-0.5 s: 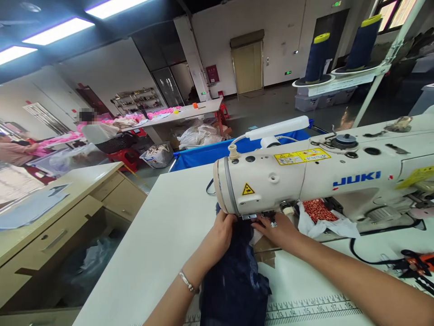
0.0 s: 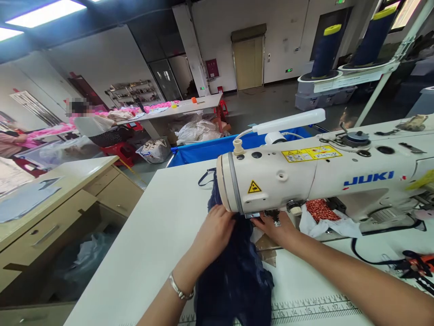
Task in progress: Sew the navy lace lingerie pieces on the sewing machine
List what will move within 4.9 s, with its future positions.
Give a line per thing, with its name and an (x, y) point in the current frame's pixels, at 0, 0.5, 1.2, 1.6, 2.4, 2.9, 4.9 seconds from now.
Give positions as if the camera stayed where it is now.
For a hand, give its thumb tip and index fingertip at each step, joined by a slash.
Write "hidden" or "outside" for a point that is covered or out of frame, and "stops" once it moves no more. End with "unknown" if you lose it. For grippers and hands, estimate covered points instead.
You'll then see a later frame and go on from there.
navy lace lingerie piece: (234, 261) (229, 262) (230, 262) (231, 262) (230, 262) (231, 261) (219, 252)
left hand: (228, 222)/(236, 216) (236, 226)/(249, 218) (235, 225)/(250, 218) (235, 225)/(248, 217) (236, 225)/(248, 217) (236, 224)/(247, 218) (234, 221)/(237, 212)

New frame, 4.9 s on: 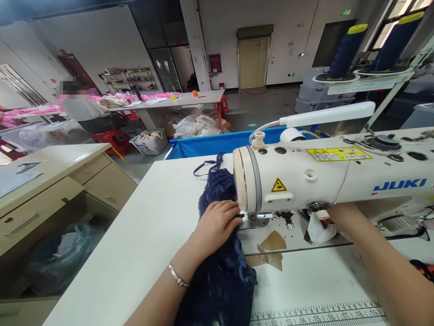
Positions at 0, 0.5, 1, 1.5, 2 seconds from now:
navy lace lingerie piece: (222, 254) (220, 254) (220, 264) (220, 255) (220, 257)
left hand: (240, 221)/(242, 212) (236, 219)/(244, 213) (246, 228)/(253, 224) (252, 229)/(256, 229) (251, 230)/(252, 229)

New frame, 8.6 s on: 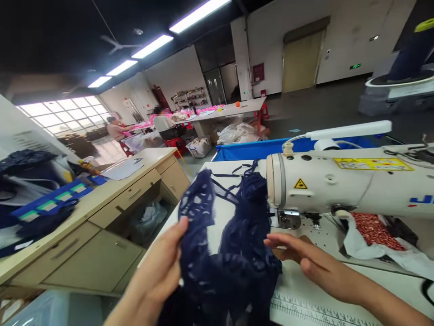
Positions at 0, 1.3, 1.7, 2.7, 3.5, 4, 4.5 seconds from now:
navy lace lingerie piece: hidden (254, 246) (254, 250) (255, 250) (258, 252) stops
right hand: (294, 265)/(268, 239) (282, 248)/(270, 236) (289, 229)/(282, 226) unknown

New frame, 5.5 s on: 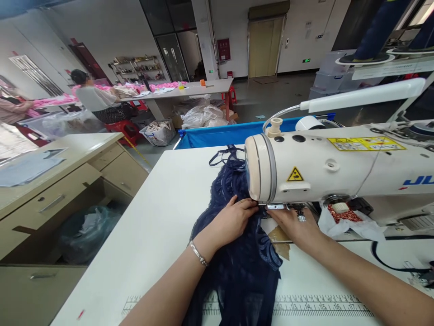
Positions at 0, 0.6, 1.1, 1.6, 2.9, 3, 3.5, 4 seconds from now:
left hand: (247, 217)/(263, 211) (247, 217)/(263, 210) (247, 216)/(263, 210) (247, 217)/(262, 211) (246, 216)/(263, 210) (246, 216)/(262, 210) (248, 212)/(255, 210) (249, 209)/(254, 206)

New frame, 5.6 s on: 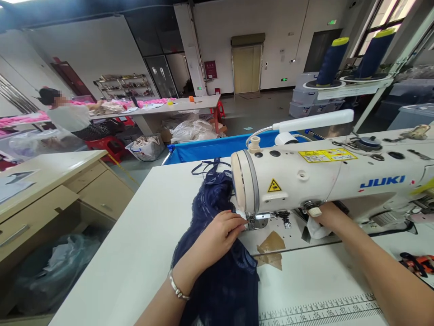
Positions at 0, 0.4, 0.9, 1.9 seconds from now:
left hand: (244, 227)/(251, 225) (255, 239)/(259, 231) (254, 236)/(257, 234) (255, 234)/(256, 233)

